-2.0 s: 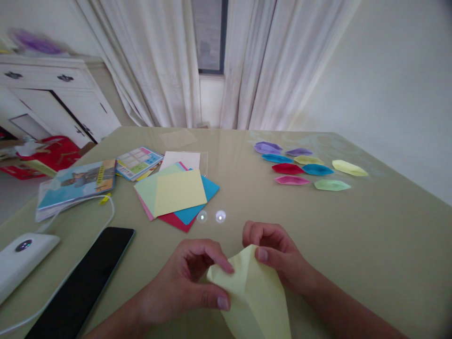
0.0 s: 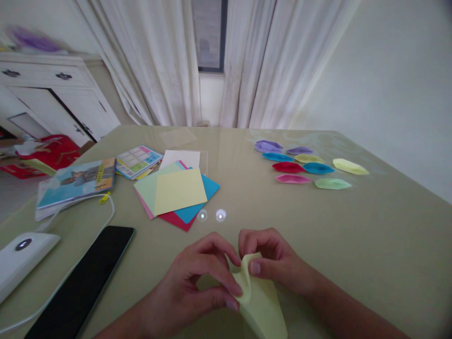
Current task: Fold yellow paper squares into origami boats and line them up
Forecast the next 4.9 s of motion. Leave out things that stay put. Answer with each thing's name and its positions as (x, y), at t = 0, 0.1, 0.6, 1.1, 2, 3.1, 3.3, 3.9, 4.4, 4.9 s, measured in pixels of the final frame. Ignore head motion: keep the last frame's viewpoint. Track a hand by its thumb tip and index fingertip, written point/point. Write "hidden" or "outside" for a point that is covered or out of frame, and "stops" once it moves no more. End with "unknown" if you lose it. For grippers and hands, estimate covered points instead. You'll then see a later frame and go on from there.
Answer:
pale yellow origami boat: (261, 299) (262, 298) (252, 288) (253, 289) (261, 290) (240, 288) (235, 287) (224, 256) (224, 223) (227, 224)
left hand: (239, 307)/(243, 297) (240, 312)/(248, 303) (235, 306)/(249, 315) (236, 299)/(238, 302) (227, 268)/(237, 274) (228, 248)/(228, 257) (227, 248)/(227, 259) (207, 219)/(203, 221) (204, 216)/(195, 211) (218, 228)/(211, 224)
right hand: (248, 270)/(251, 270) (247, 271)/(250, 271) (245, 270)/(248, 270) (245, 269)/(248, 269) (239, 266)/(240, 262) (238, 251)/(243, 249) (237, 253)/(242, 252) (239, 244)/(239, 244) (243, 227)/(248, 233) (241, 229)/(242, 225)

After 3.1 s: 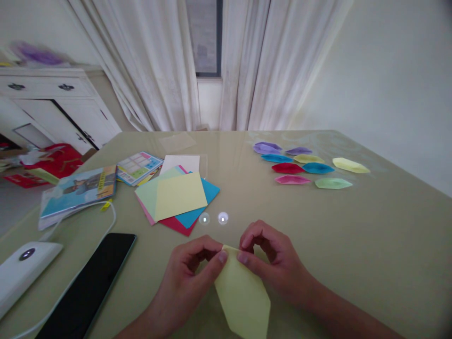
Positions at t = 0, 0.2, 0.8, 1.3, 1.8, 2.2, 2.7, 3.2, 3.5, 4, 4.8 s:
pale yellow origami boat: (242, 293) (237, 292) (224, 261) (224, 226) (227, 228) (228, 226) (227, 220) (229, 221) (227, 225) (227, 228) (229, 233)
left hand: (229, 252)/(229, 261) (228, 252)/(228, 263) (207, 223)/(204, 226) (205, 220)/(196, 215) (219, 232)/(211, 228) (217, 228)/(203, 220) (207, 225)/(205, 210) (211, 230)/(212, 227) (210, 235)/(213, 232) (214, 231)/(213, 241) (215, 240)/(214, 239)
right hand: (239, 255)/(244, 252) (237, 257)/(243, 255) (239, 248)/(240, 248) (244, 230)/(248, 237) (241, 232)/(243, 228) (248, 219)/(245, 227) (251, 216)/(246, 210) (251, 221)/(247, 212) (252, 228)/(242, 226) (243, 227)/(238, 234) (243, 232)/(242, 238)

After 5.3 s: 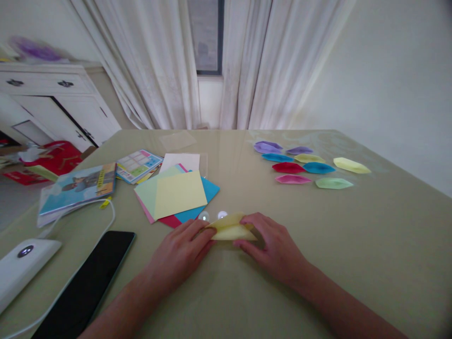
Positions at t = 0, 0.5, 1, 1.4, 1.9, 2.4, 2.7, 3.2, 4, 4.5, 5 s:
pale yellow origami boat: (230, 228) (228, 225) (227, 224) (225, 224) (225, 221) (224, 219) (223, 221) (226, 221) (225, 226) (223, 230) (227, 224)
left hand: (212, 240)/(216, 234) (212, 238)/(215, 232) (210, 235)/(214, 232) (207, 232)/(209, 233) (205, 229)/(207, 231) (203, 224)/(205, 222) (203, 220)/(201, 217) (206, 219)/(199, 208) (208, 219)/(208, 222) (206, 221)/(201, 222) (207, 220)/(202, 218)
right hand: (238, 239)/(240, 226) (241, 235)/(239, 233) (245, 233)/(241, 232) (247, 227)/(244, 228) (251, 224)/(242, 226) (250, 222)/(244, 227) (248, 225)/(243, 230) (240, 230)/(239, 222) (242, 225)/(241, 234) (239, 232)/(245, 243) (243, 226)/(244, 233)

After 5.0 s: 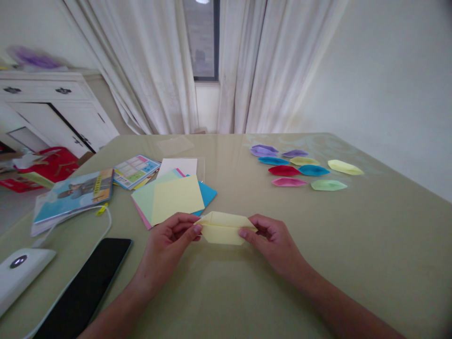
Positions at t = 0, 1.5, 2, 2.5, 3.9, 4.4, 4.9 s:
left hand: (204, 225)/(199, 223) (204, 236)/(205, 229) (206, 234)/(210, 239) (207, 235)/(210, 239) (208, 237)/(200, 234) (215, 237)/(198, 225) (211, 235)/(203, 225)
right hand: (240, 229)/(241, 237) (243, 221)/(241, 225) (241, 228)/(242, 231) (242, 228)/(242, 231) (249, 215)/(246, 233) (244, 224)/(240, 231) (240, 227)/(239, 237)

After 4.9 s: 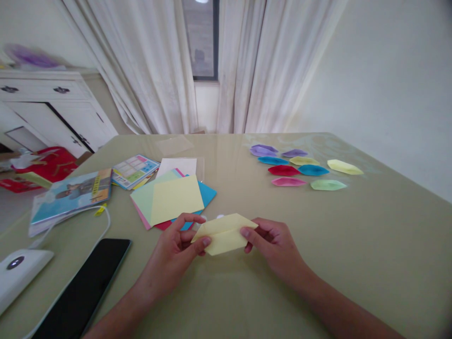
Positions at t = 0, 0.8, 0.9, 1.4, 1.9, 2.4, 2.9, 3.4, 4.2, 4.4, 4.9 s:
pale yellow origami boat: (225, 234) (227, 234) (227, 233) (229, 226) (229, 226) (231, 226) (230, 226) (227, 227) (227, 228) (229, 229) (226, 227)
left hand: (211, 235)/(203, 225) (214, 241)/(213, 243) (214, 242)/(212, 242) (208, 239)/(213, 232) (204, 235)/(214, 228) (210, 244)/(221, 234) (209, 241)/(217, 236) (210, 239)/(212, 240) (210, 240)/(215, 236) (212, 243)/(215, 241) (211, 238)/(211, 239)
right hand: (240, 227)/(239, 237) (242, 228)/(239, 235) (242, 227)/(239, 234) (246, 220)/(246, 235) (247, 218)/(247, 233) (249, 216)/(247, 228) (247, 218)/(246, 230) (244, 221)/(244, 235) (242, 224)/(242, 234) (243, 223)/(243, 233) (243, 224)/(244, 226)

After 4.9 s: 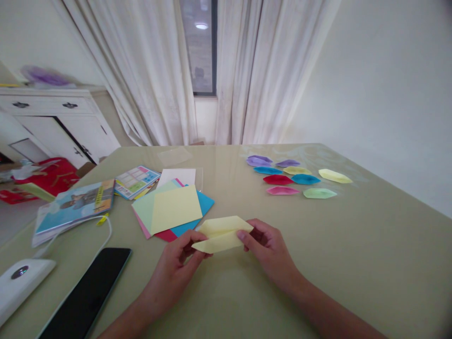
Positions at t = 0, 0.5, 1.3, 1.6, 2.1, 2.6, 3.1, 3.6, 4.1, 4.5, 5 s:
pale yellow origami boat: (222, 234) (222, 243) (226, 248) (227, 245) (223, 243) (221, 235) (220, 233) (219, 235) stops
left hand: (208, 245)/(209, 247) (203, 255)/(215, 250) (208, 262)/(218, 254) (206, 260)/(220, 258) (203, 249)/(209, 251) (205, 241)/(208, 244) (203, 242)/(208, 242) (207, 246)/(203, 244) (203, 241)/(205, 246) (207, 246)/(208, 248) (207, 250)/(210, 249)
right hand: (239, 231)/(240, 234) (237, 241)/(231, 238) (234, 249)/(229, 249) (231, 253)/(231, 252) (231, 249)/(237, 248) (237, 242)/(235, 234) (237, 239)/(239, 241) (236, 241)/(238, 245) (245, 231)/(247, 232) (237, 240)/(239, 245) (233, 248)/(236, 248)

